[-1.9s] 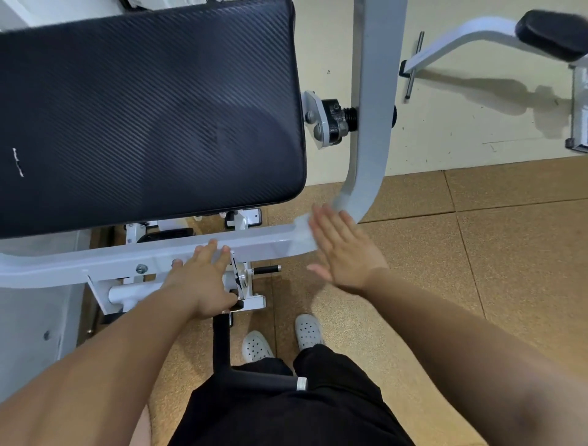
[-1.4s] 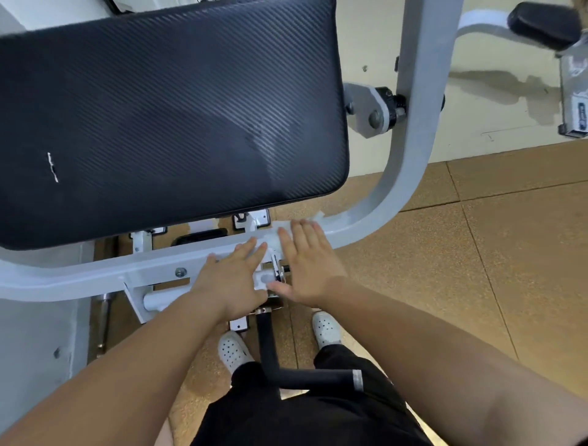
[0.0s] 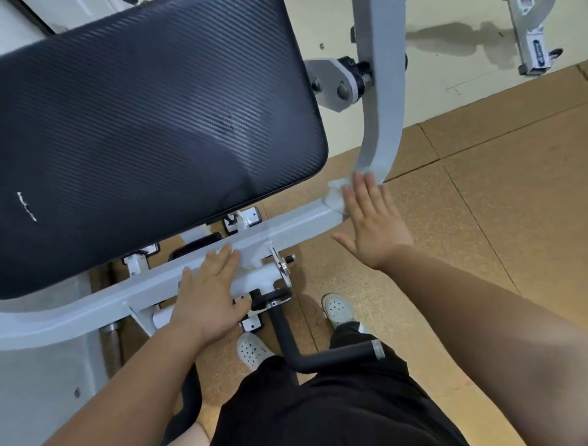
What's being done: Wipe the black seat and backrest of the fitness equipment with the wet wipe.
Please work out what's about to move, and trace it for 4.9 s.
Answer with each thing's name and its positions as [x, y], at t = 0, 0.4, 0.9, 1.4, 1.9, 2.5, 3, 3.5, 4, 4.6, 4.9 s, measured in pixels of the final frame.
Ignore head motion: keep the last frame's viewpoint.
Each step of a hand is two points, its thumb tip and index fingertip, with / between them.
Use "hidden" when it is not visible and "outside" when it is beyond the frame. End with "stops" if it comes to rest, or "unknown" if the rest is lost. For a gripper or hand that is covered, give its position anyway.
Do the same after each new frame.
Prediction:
white wet wipe: [344, 193] [225, 248] [254, 230] [294, 214] [205, 249] [174, 275] [270, 229] [194, 252] [79, 303] [81, 308] [174, 283]
left hand: [249, 290]/[234, 244] [180, 304]/[157, 265] [164, 323]/[153, 271] [182, 322]/[155, 273] [178, 322]/[155, 275] [129, 335]/[116, 288] [133, 333]/[120, 287] [112, 341]/[89, 301] [63, 368]/[40, 327] [60, 363]/[25, 325] [83, 347]/[58, 317]
right hand: [333, 227]/[354, 183] [212, 301]/[223, 246] [218, 269]/[261, 220] [279, 248]/[296, 211] [181, 309]/[187, 251] [132, 334]/[168, 276] [227, 233]/[285, 225] [170, 287]/[203, 242] [68, 362]/[79, 297] [69, 365]/[79, 304] [155, 330]/[179, 275]

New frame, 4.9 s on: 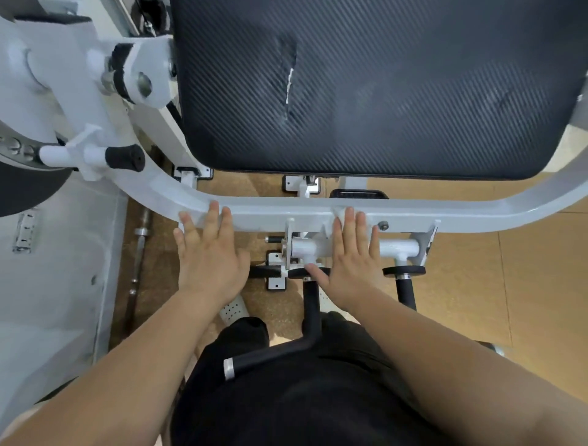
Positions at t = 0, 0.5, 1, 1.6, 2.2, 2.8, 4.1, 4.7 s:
white wet wipe: [342, 222] [229, 212] [195, 197] [192, 197] [175, 181] [122, 123] [46, 47] [48, 65]
left hand: [239, 245]/[221, 206] [197, 253]/[181, 210] [139, 233]/[128, 191] [139, 221]/[124, 177] [136, 222]/[130, 183] [114, 215]/[88, 143] [103, 223]/[95, 163] [80, 222]/[98, 184]
right hand: [308, 257]/[343, 216] [225, 271]/[228, 213] [213, 259]/[186, 215] [195, 256]/[190, 196] [169, 220]/[154, 173] [123, 143]/[103, 117] [10, 139]/[43, 58] [42, 145]/[37, 82]

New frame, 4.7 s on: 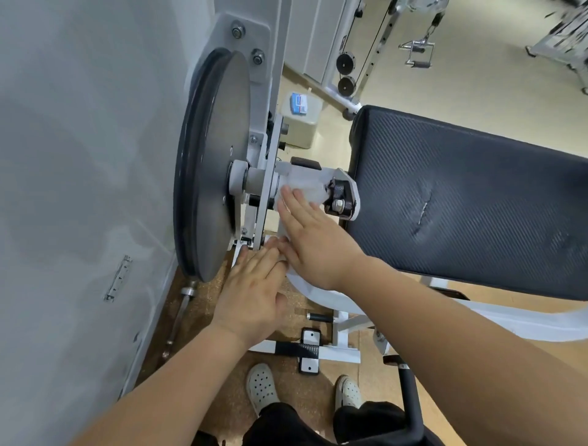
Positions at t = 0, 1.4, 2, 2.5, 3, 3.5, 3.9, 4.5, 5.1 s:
white wet wipe: [301, 190] [292, 177] [287, 175] [285, 202] [288, 189] [265, 162] [261, 154] [252, 149] [253, 205]
left hand: [278, 294]/[286, 264] [243, 231]/[261, 202] [243, 230]/[264, 204] [242, 226]/[264, 205] [241, 227]/[262, 202] [258, 264]/[245, 211] [229, 242]/[192, 180] [218, 227]/[221, 215] [222, 230]/[228, 225]
right hand: [280, 237]/[283, 196] [269, 174]/[256, 172] [258, 177]/[272, 163] [261, 200]/[248, 213] [263, 206]/[264, 212] [258, 231]/[250, 165] [269, 225]/[252, 171] [259, 219]/[266, 176] [273, 277]/[265, 226]

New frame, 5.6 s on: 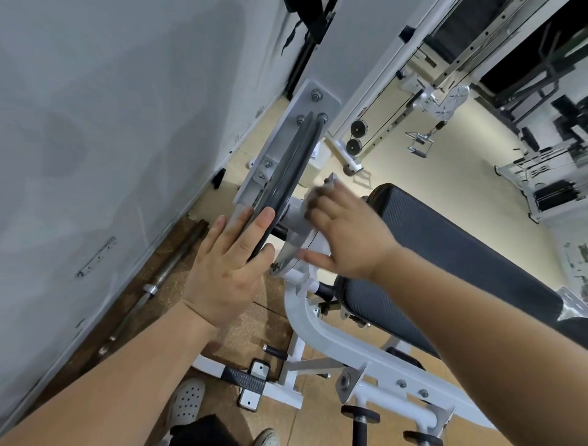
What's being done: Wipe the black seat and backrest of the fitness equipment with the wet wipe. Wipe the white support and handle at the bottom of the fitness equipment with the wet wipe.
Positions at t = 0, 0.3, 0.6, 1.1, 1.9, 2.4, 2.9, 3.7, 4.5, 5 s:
white wet wipe: [314, 198] [303, 214] [301, 232] [381, 247] [229, 114] [272, 121] [264, 112] [265, 107] [265, 123] [244, 152]
left hand: [256, 256]/[266, 249] [256, 255]/[265, 252] [259, 256]/[263, 256] [368, 250]/[375, 231] [204, 111]/[224, 97] [270, 147]/[269, 130] [262, 127]/[273, 121] [260, 120]/[272, 116] [262, 132]/[281, 133] [238, 152]/[258, 160]
right hand: [298, 248]/[314, 218] [304, 254]/[305, 224] [316, 255]/[297, 242] [388, 275]/[383, 236] [323, 167]/[313, 136] [280, 156]/[296, 102] [274, 151]/[294, 102] [286, 158]/[296, 103] [285, 154]/[288, 100] [287, 155]/[291, 107]

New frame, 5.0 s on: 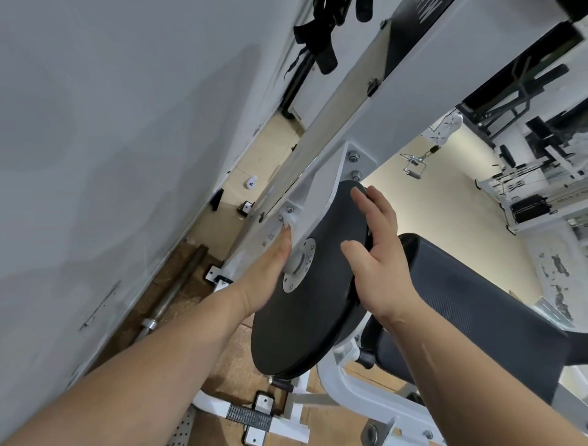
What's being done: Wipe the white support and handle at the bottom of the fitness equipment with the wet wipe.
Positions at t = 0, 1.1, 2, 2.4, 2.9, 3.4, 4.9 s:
white wet wipe: [288, 223] [329, 182] [478, 372] [465, 410] [419, 340] [415, 333] [425, 293]
left hand: [291, 233]/[297, 225] [333, 192]/[340, 180] [496, 432]/[473, 359] outside/[458, 394] [432, 376]/[420, 331] [435, 372]/[418, 328] [437, 319]/[425, 281]
right hand: [349, 244]/[350, 190] [348, 242]/[350, 188] [449, 391]/[433, 355] [493, 440]/[479, 404] [472, 393]/[474, 363] [462, 332]/[477, 306] [455, 335]/[473, 309]

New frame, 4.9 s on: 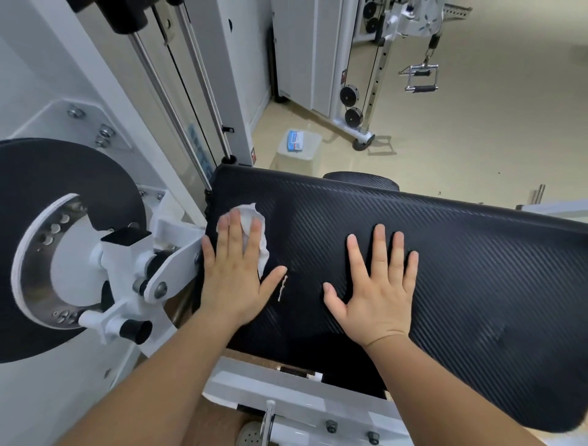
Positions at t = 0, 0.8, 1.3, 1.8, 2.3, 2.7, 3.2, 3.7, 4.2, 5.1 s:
white wet wipe: [246, 235] [241, 241] [224, 306] [262, 327] [217, 328] [295, 350] [313, 324] [322, 294] [377, 241] [326, 217]
left hand: [279, 264]/[252, 219] [277, 264]/[244, 226] [257, 330]/[222, 289] [304, 361]/[265, 309] [256, 350]/[215, 313] [344, 404]/[302, 342] [352, 364]/[332, 310] [365, 328]/[328, 281] [390, 287]/[386, 238] [358, 249]/[335, 205]
right hand: [330, 281]/[357, 236] [331, 279]/[358, 235] [331, 279]/[359, 234] [330, 278]/[358, 233] [332, 277]/[358, 233] [336, 279]/[357, 234] [391, 310]/[414, 270] [388, 313]/[415, 271] [389, 315]/[413, 274] [391, 314]/[429, 274]

